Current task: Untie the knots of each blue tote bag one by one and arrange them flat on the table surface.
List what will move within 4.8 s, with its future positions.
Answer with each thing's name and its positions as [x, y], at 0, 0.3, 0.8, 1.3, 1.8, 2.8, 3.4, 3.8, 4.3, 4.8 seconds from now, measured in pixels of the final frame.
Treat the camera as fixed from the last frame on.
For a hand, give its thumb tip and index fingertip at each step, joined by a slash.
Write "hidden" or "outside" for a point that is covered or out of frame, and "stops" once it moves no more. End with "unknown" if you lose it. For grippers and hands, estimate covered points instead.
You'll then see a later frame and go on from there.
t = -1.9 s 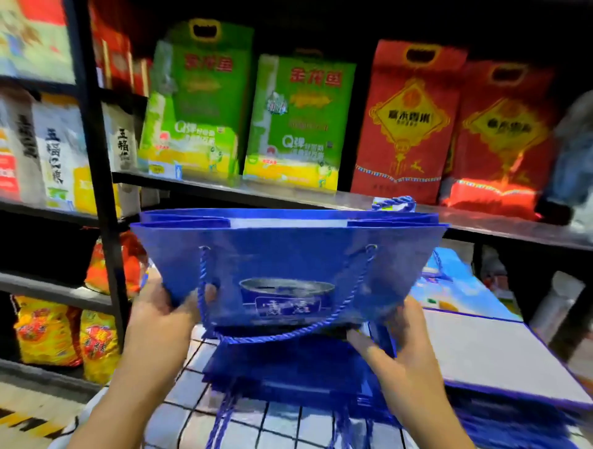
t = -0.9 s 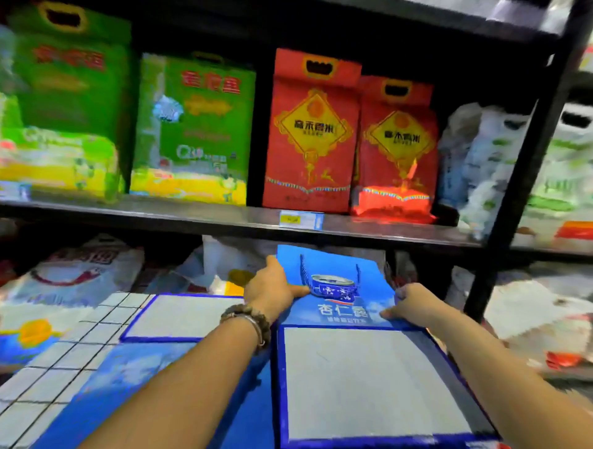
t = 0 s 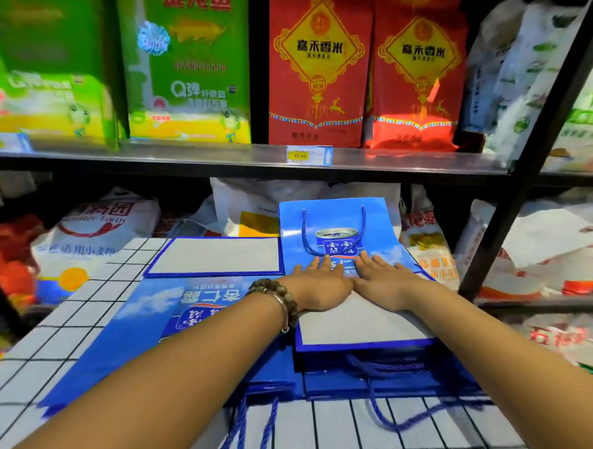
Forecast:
blue paper tote bag with rope handles: [352, 280] [353, 261] stops
blue paper tote bag with rope handles: [196, 301] [196, 301] [196, 301] [196, 301] [196, 301] [196, 301] [196, 301] [189, 338] stops
left hand: [347, 278]/[338, 258] [346, 276]/[351, 227] outside/[192, 392] outside outside/[158, 384] [175, 419]/[150, 444] outside/[184, 434] outside outside/[152, 440] outside
right hand: [345, 275]/[353, 254] [347, 252]/[344, 222] outside/[198, 412] outside outside [187, 394]/[184, 391] [204, 438]/outside [200, 443]/outside outside [205, 434]/[200, 429]

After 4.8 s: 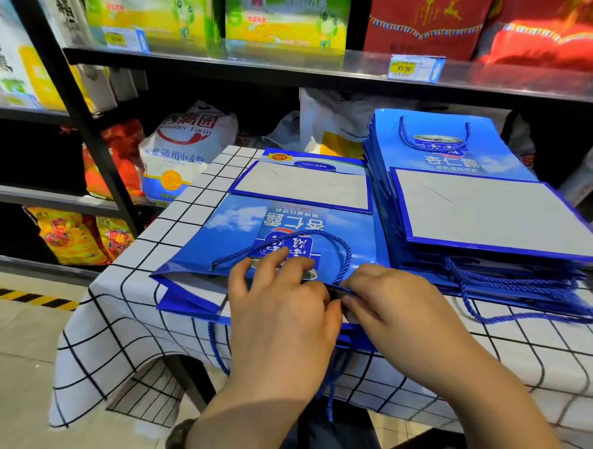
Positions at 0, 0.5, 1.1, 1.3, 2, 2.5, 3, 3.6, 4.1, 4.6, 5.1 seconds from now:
blue paper tote bag with rope handles: [293, 225] [295, 224] [295, 224] [291, 220] [251, 131] [284, 197] [289, 210] stops
left hand: [334, 302]/[320, 319] [320, 317]/[313, 323] [314, 331]/[301, 321] [311, 287]/[309, 276] [295, 188]/[272, 137] [264, 270]/[295, 237] [256, 273]/[260, 260] [250, 228]/[238, 247] [254, 216]/[245, 221] [260, 226]/[247, 238] [265, 251]/[255, 240]
right hand: [337, 280]/[324, 281] [331, 290]/[308, 280] [331, 292]/[325, 269] [322, 337]/[301, 270] [283, 249]/[274, 209] [373, 218]/[359, 195] [298, 238]/[297, 243] [313, 222]/[312, 214] [268, 234]/[270, 234] [258, 254]/[258, 256] [269, 259]/[269, 246]

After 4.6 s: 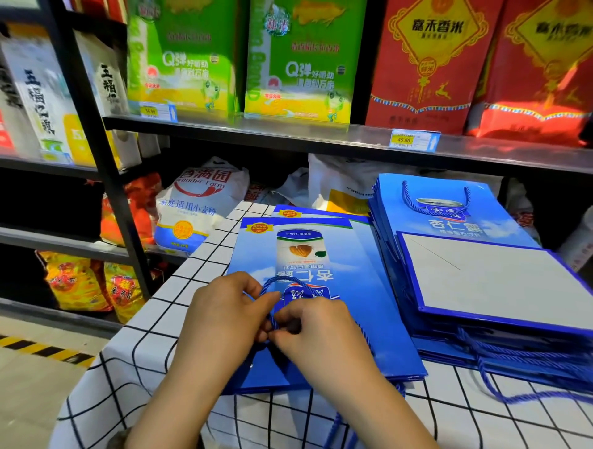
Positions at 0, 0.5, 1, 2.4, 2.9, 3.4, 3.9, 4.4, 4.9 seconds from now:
blue paper tote bag with rope handles: [306, 278] [306, 278] [300, 280] [305, 275] [307, 272] [306, 273] [308, 273] [299, 262] [287, 152]
left hand: [275, 291]/[263, 304] [283, 324]/[271, 309] [248, 390]/[244, 323] [251, 348]/[244, 360] [246, 343]/[248, 354] [263, 399]/[252, 344] [246, 348]/[255, 301] [244, 283]/[251, 285] [197, 89]/[184, 64]
right hand: [273, 321]/[272, 322] [283, 326]/[285, 316] [247, 334]/[250, 324] [251, 330]/[222, 308] [262, 340]/[221, 328] [256, 314]/[261, 307] [276, 334]/[281, 336] [362, 289]/[374, 251] [368, 157]/[426, 104]

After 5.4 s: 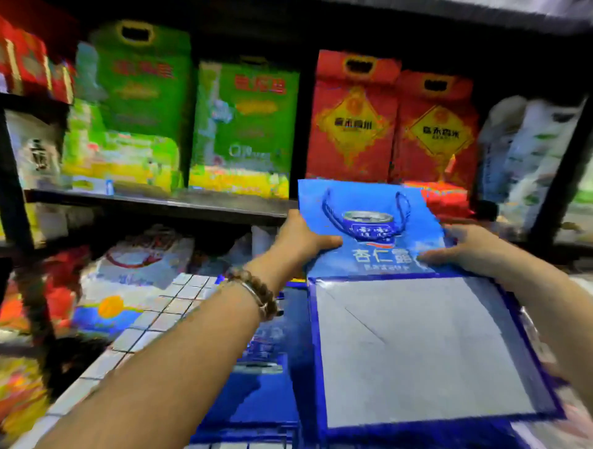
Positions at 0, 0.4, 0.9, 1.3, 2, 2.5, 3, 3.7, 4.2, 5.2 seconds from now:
blue paper tote bag with rope handles: [398, 287] [399, 324] [392, 321] [385, 331] [396, 310] stops
blue paper tote bag with rope handles: [259, 347] [259, 347] [259, 347] [259, 347] [259, 347] [259, 347] [259, 347] [259, 347] [259, 347] [240, 376]
left hand: [347, 244]/[327, 216] [356, 288]/[323, 269] [379, 310]/[365, 290] [378, 322]/[361, 308] outside/[251, 376] outside outside [240, 367]/[241, 384] outside outside
right hand: [411, 261]/[424, 255] [412, 307]/[437, 305] [385, 302]/[388, 311] [374, 320]/[379, 304] [295, 447]/[245, 409] outside [297, 440]/outside outside [188, 400]/[189, 435] [141, 442]/outside

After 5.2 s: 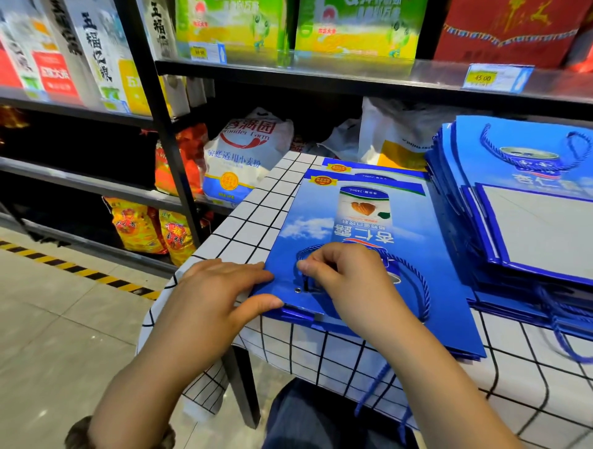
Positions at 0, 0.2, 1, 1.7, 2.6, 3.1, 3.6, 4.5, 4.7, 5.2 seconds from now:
blue paper tote bag with rope handles: [361, 236] [363, 236] [363, 235] [364, 236] [365, 238] [367, 238] [375, 239] [346, 221] [348, 227] [345, 228]
left hand: [290, 293]/[278, 279] [289, 281]/[275, 274] [284, 265]/[276, 273] [293, 282]/[293, 295] [290, 251]/[285, 248] [311, 272]/[315, 262] [252, 236]/[255, 224] [376, 295]/[375, 243] [371, 313]/[377, 262] [249, 240]/[234, 234]
right hand: [295, 257]/[306, 279] [297, 252]/[302, 276] [319, 289]/[293, 268] [310, 276]/[288, 261] [319, 299]/[314, 296] [324, 320]/[320, 310] [295, 303]/[307, 294] [432, 262]/[455, 239] [428, 258]/[418, 242] [354, 289]/[352, 294]

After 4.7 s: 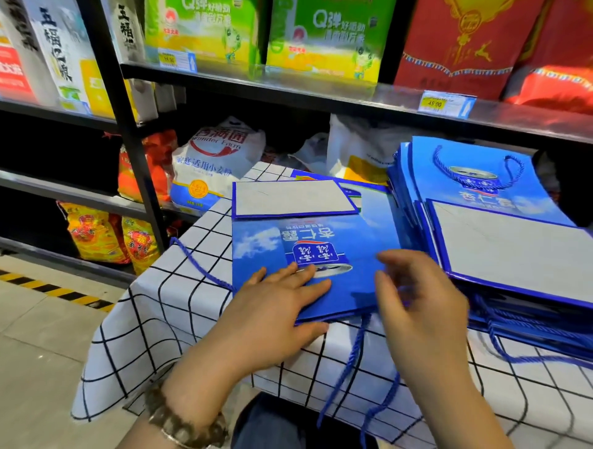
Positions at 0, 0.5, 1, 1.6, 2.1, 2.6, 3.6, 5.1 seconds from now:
left hand: [329, 322]/[336, 272] [211, 250]/[196, 245] [238, 233]/[252, 212] [297, 266]/[298, 232] [364, 280]/[356, 271] [357, 252]/[358, 262] [361, 328]/[355, 297] [346, 283]/[330, 290]
right hand: [378, 269]/[368, 254] [313, 299]/[313, 304] [314, 300]/[314, 302] [299, 270]/[296, 266] [332, 224]/[330, 222] [350, 271]/[345, 255] [356, 285]/[369, 296] [366, 275]/[376, 301]

